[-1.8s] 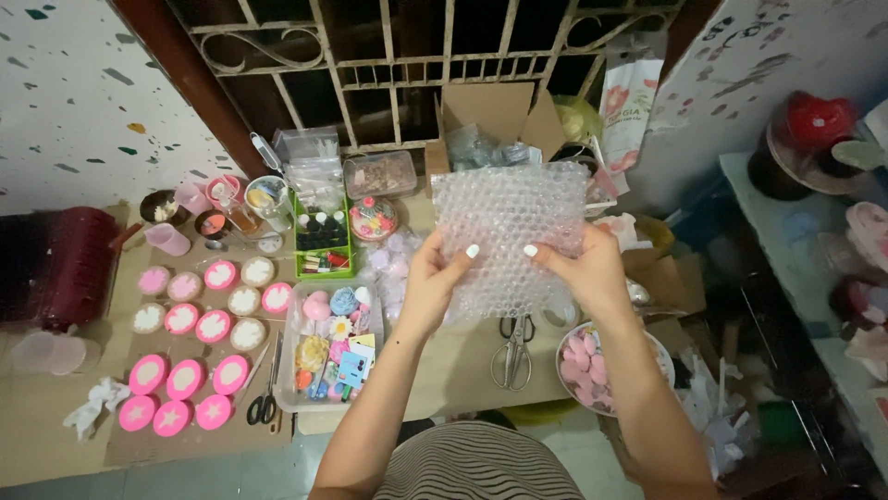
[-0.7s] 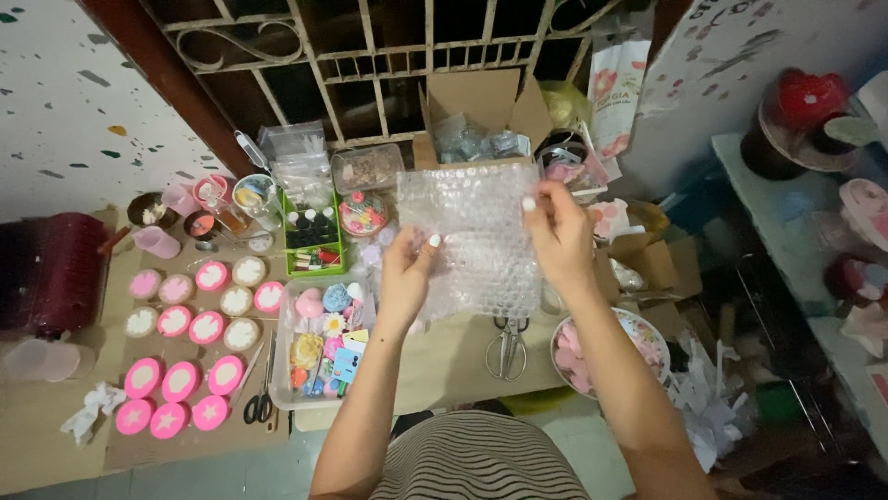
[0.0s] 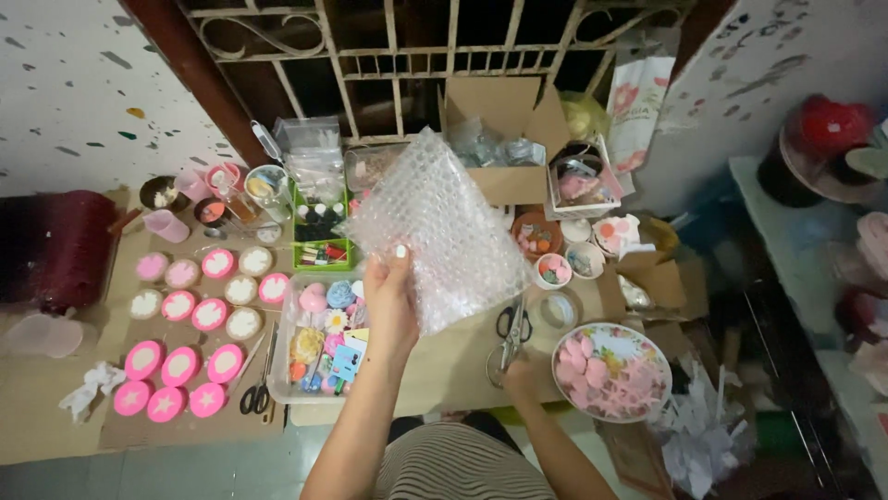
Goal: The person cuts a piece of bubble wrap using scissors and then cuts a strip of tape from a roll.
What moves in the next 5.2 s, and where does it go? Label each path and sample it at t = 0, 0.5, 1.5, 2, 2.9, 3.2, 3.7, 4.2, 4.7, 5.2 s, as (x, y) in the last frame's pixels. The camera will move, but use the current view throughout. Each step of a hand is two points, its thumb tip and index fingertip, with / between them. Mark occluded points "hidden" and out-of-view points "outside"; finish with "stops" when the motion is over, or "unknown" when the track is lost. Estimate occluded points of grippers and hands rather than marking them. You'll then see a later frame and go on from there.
clear bubble wrap sheet: (438, 229) (395, 231) (386, 230) (384, 229) (397, 244) (415, 256) (410, 258) (426, 270) (438, 287) (432, 288)
large silver scissors: (509, 344) (552, 358) (553, 354) (553, 361) (536, 361) (531, 350) (529, 355) (526, 344) (526, 359) (535, 367)
left hand: (403, 249)/(402, 235) (363, 253)/(365, 236) (352, 259)/(348, 243) (348, 258)/(342, 240) (356, 265)/(354, 253) (373, 274)/(373, 262) (374, 269)/(367, 244) (390, 283)/(386, 264) (407, 289)/(419, 283) (393, 294)/(392, 275)
right hand: (495, 371)/(516, 349) (539, 362)/(542, 359) (602, 356)/(537, 419) (590, 364)/(561, 425) (580, 375)/(536, 422) (582, 363)/(516, 415) (570, 375)/(519, 416) (572, 363)/(514, 405) (566, 385)/(516, 417) (577, 388)/(506, 426)

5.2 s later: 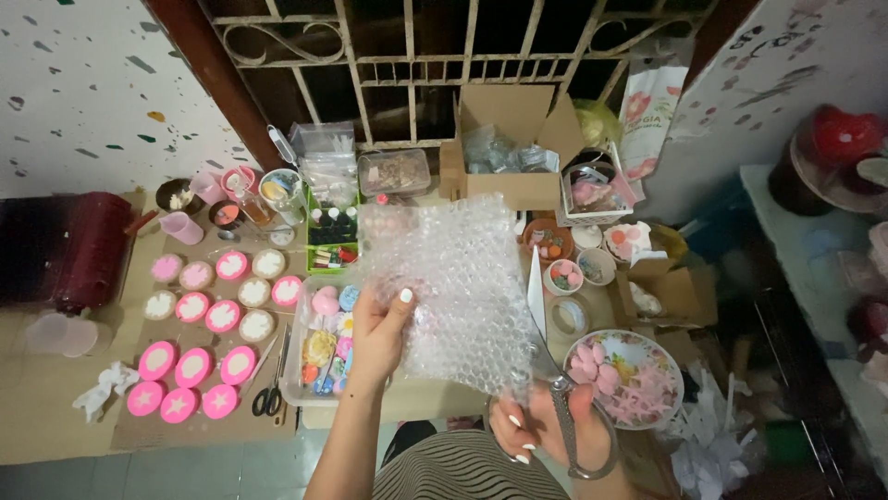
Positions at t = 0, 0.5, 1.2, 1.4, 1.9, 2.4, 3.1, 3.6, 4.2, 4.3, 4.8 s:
clear bubble wrap sheet: (447, 289) (441, 284) (447, 298) (451, 307) (452, 306) (458, 308) (444, 321) (420, 297) (424, 282) (431, 290) (439, 282)
large silver scissors: (548, 368) (542, 359) (535, 345) (540, 333) (538, 321) (559, 304) (504, 295) (518, 271) (563, 258) (567, 251) (584, 249)
left hand: (409, 294)/(408, 276) (403, 293)/(403, 276) (411, 304)/(405, 269) (420, 311)/(418, 276) (421, 306)/(417, 275) (421, 306)/(419, 277) (427, 327)/(425, 327) (383, 313)/(377, 312) (366, 329)/(374, 273) (300, 335)/(357, 267) (423, 321)/(383, 272)
right hand: (595, 387)/(522, 424) (584, 390)/(527, 418) (584, 374)/(525, 405) (596, 357)/(512, 380) (588, 340)/(529, 376) (605, 327)/(548, 350) (485, 315)/(498, 313) (517, 288)/(529, 271) (485, 297)/(514, 282) (493, 296)/(523, 278) (503, 285)/(536, 276)

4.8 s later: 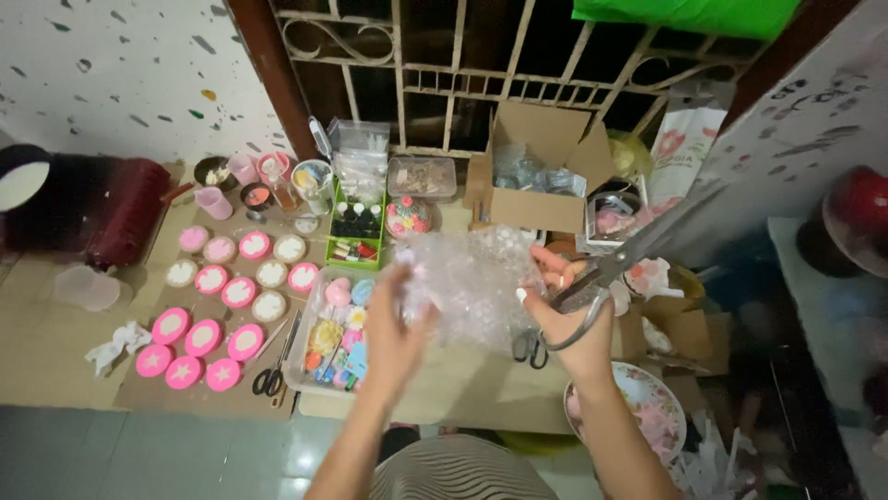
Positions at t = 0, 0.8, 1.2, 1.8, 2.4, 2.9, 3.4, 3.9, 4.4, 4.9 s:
clear bubble wrap sheet: (465, 285) (511, 291) (495, 282) (472, 287) (467, 254) (455, 211) (485, 236) (483, 239) (478, 260) (483, 285)
large silver scissors: (610, 271) (556, 315) (488, 345) (609, 272) (616, 279) (546, 378) (530, 351) (524, 350) stops
left hand: (443, 321)/(412, 269) (491, 369)/(480, 312) (458, 292)/(474, 280) (450, 284)/(481, 286) (436, 263)/(445, 255) (427, 246)/(436, 233) (449, 267)/(459, 258) (447, 270)/(458, 264) (461, 289)/(460, 273) (471, 302)/(469, 281)
right hand: (526, 296)/(560, 291) (513, 320)/(533, 323) (466, 358)/(471, 323) (548, 301)/(582, 290) (581, 292)/(603, 299) (545, 394)/(529, 391) (527, 375)/(507, 371) (517, 374)/(510, 384) (515, 381)/(506, 390) (507, 381)/(509, 388)

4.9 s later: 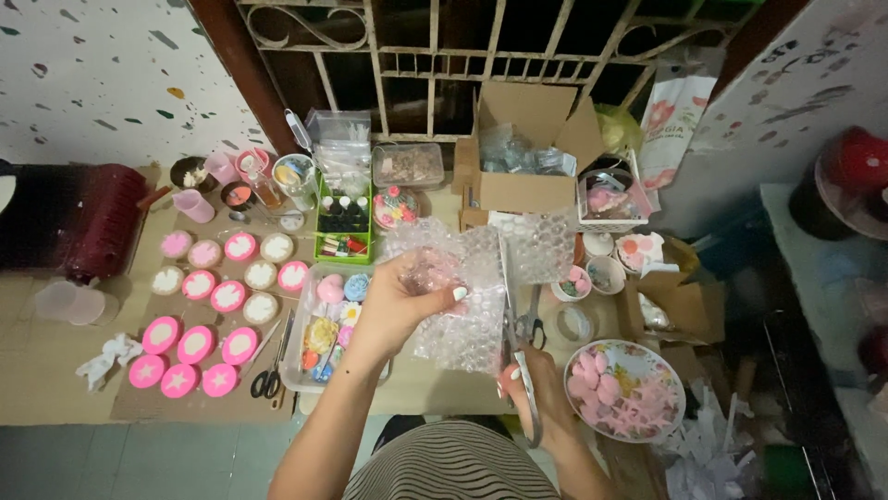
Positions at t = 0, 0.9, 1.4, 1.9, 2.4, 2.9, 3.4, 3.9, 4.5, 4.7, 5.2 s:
clear bubble wrap sheet: (469, 275) (457, 302) (435, 310) (420, 316) (408, 278) (421, 233) (419, 224) (398, 226) (397, 249) (395, 247) (406, 260)
large silver scissors: (515, 340) (503, 354) (477, 340) (456, 339) (483, 351) (494, 378) (486, 371) (473, 374) (466, 361) (466, 362) (468, 369)
left hand: (458, 293)/(455, 272) (450, 315)/(450, 290) (433, 328)/(434, 314) (427, 340)/(423, 334) (387, 293)/(392, 271) (414, 258)/(413, 238) (413, 262)/(406, 230) (392, 257)/(375, 228) (395, 279)/(375, 235) (395, 281)/(375, 235) (400, 285)/(378, 238)
right hand: (499, 369)/(503, 375) (500, 362)/(485, 373) (478, 342)/(473, 373) (453, 337)/(456, 362) (480, 367)/(478, 375) (506, 401)/(482, 403) (508, 391)/(474, 404) (490, 397)/(460, 405) (456, 383)/(464, 390) (459, 388)/(468, 397) (459, 394)/(468, 392)

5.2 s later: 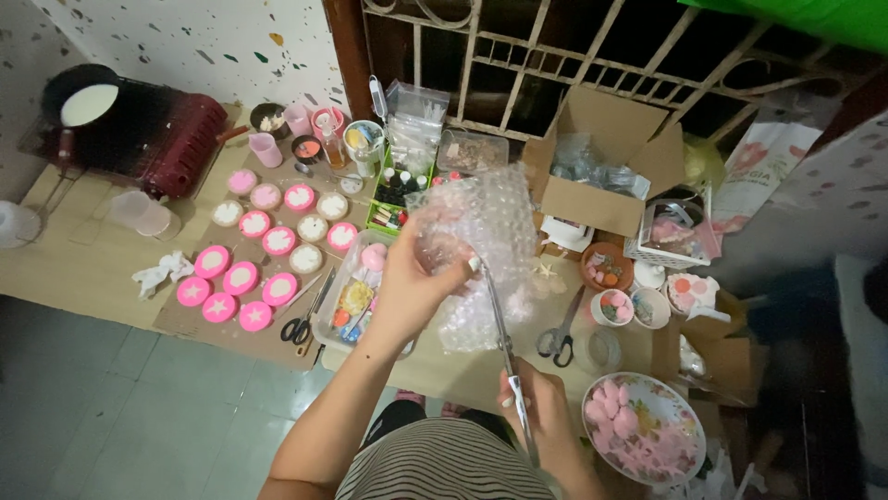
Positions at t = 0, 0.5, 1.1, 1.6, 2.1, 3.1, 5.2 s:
clear bubble wrap sheet: (479, 243) (499, 264) (496, 262) (492, 285) (494, 306) (494, 359) hidden
large silver scissors: (509, 364) (511, 359) (513, 362) (521, 373) (532, 390) (524, 395) (589, 458)
left hand: (469, 266)/(455, 216) (483, 289)/(472, 235) (484, 288)/(467, 235) (448, 264)/(427, 189) (465, 311)/(510, 291) (483, 353)/(529, 331) (543, 264)/(552, 251)
right hand: (497, 385)/(503, 387) (498, 376)/(503, 377) (506, 385)/(496, 374) (515, 397)/(512, 398) (531, 416)/(534, 404) (522, 430)/(521, 418) (577, 451)/(571, 462)

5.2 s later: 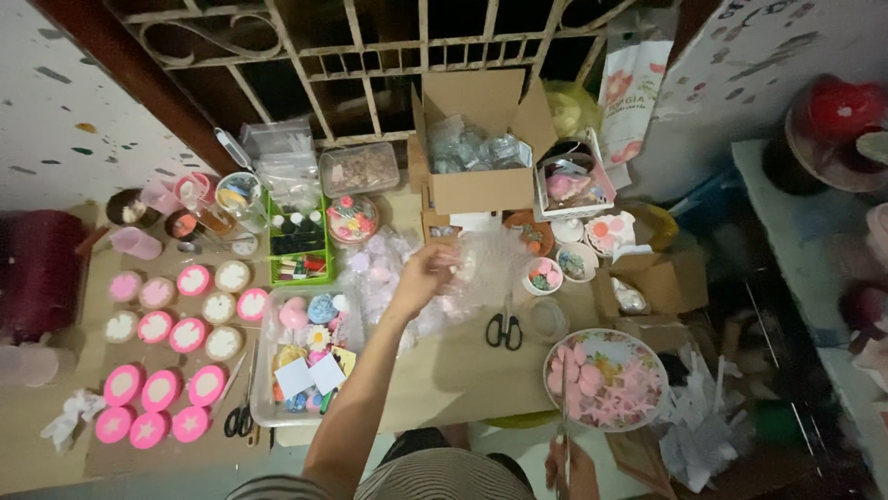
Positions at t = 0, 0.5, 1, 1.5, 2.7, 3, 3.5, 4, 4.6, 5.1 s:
large silver scissors: (565, 437) (597, 286) (593, 277) (488, 394) (470, 389) (468, 388) (471, 379) (470, 387) (473, 381) (477, 389)
clear bubble wrap sheet: (475, 271) (468, 281) (406, 278) (351, 239) (358, 243) (359, 250) (354, 252) (384, 276) (382, 280) (409, 297)
left hand: (450, 275)/(455, 258) (395, 315)/(391, 286) (351, 303)/(357, 286) (316, 294)/(322, 274) (320, 303)/(327, 282) (321, 308)/(328, 286) (319, 311)/(325, 288) (339, 322)/(346, 301) (346, 332)/(348, 302) (374, 353)/(377, 314)
right hand: (552, 436)/(551, 447) (520, 321)/(553, 308) (524, 328)/(548, 326) (474, 416)/(473, 405) (460, 421)/(467, 418) (457, 418)/(466, 416) (460, 415)/(471, 423) (457, 422)/(464, 413) (460, 412)/(469, 423) (459, 420)/(462, 412)

